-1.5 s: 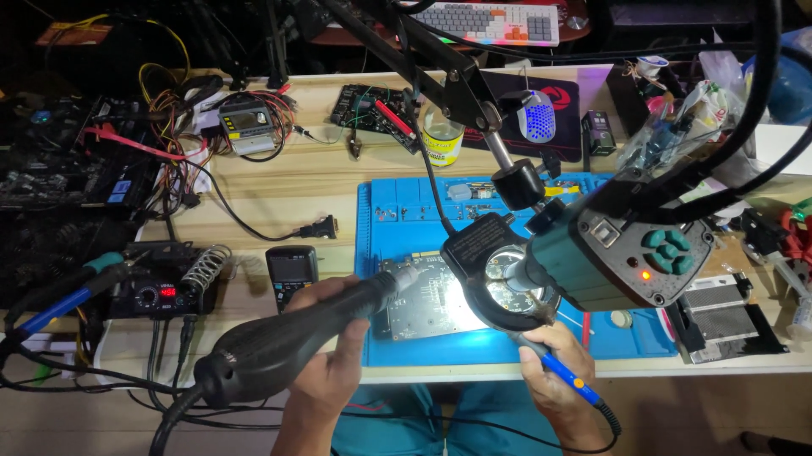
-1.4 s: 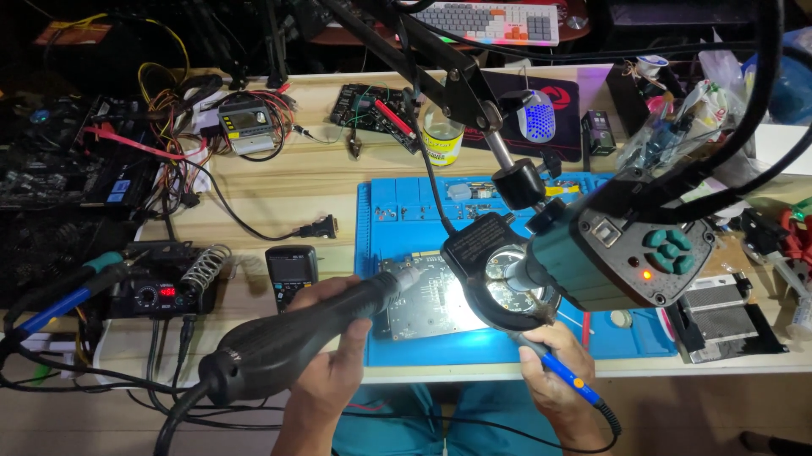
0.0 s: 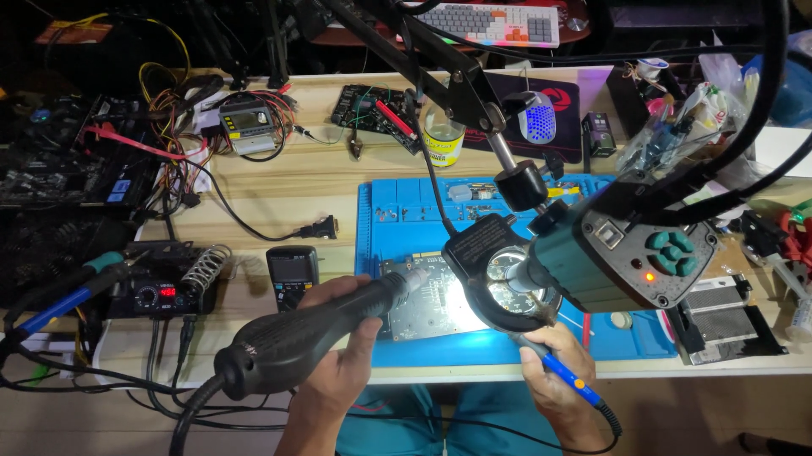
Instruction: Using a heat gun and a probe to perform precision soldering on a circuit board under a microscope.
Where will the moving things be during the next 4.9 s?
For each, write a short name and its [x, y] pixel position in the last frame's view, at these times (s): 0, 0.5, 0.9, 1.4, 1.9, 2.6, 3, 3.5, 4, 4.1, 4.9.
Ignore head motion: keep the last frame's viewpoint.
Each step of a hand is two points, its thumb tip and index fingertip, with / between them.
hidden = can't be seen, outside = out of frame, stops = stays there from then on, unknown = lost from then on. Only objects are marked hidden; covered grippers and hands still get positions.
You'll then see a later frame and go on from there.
black hot air gun: [315, 331] [312, 330] [313, 330] [314, 330] [314, 330] [312, 331] [314, 331] [314, 330] [359, 341] [367, 339] [391, 335]
left hand: [375, 322]/[351, 283] [375, 321]/[349, 283] [376, 322]/[351, 283] [375, 322]/[351, 283] [375, 322]/[351, 283] [376, 323]/[352, 282] [377, 323]/[350, 282] [377, 324]/[352, 284] [408, 338]/[391, 298] [416, 338]/[403, 301] [434, 338]/[419, 302]

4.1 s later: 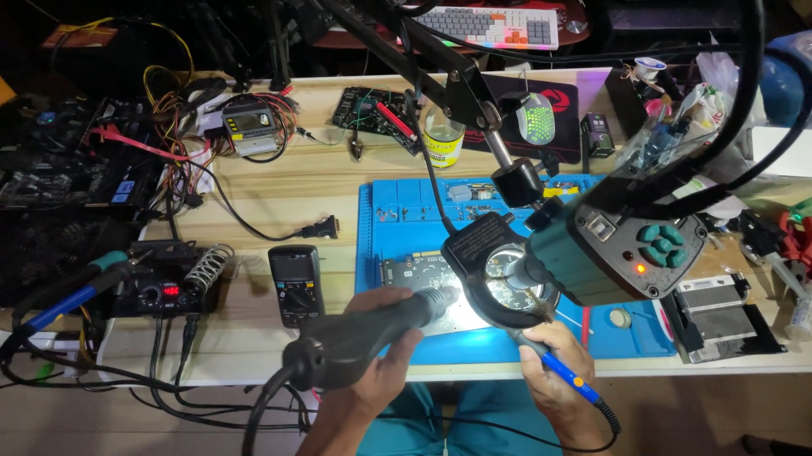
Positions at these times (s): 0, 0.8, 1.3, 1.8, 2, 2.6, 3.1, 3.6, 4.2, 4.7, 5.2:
black hot air gun: [367, 336] [390, 332] [394, 328] [392, 325] [392, 325] [390, 325] [390, 325] [389, 326] [390, 325] [392, 325] [399, 319]
left hand: [415, 335]/[403, 298] [433, 335]/[418, 299] [443, 333]/[428, 297] [439, 327]/[428, 297] [438, 327]/[426, 296] [438, 328]/[426, 296] [437, 328]/[425, 296] [437, 329]/[425, 298] [436, 329]/[426, 298] [440, 327]/[427, 296] [445, 322]/[435, 301]

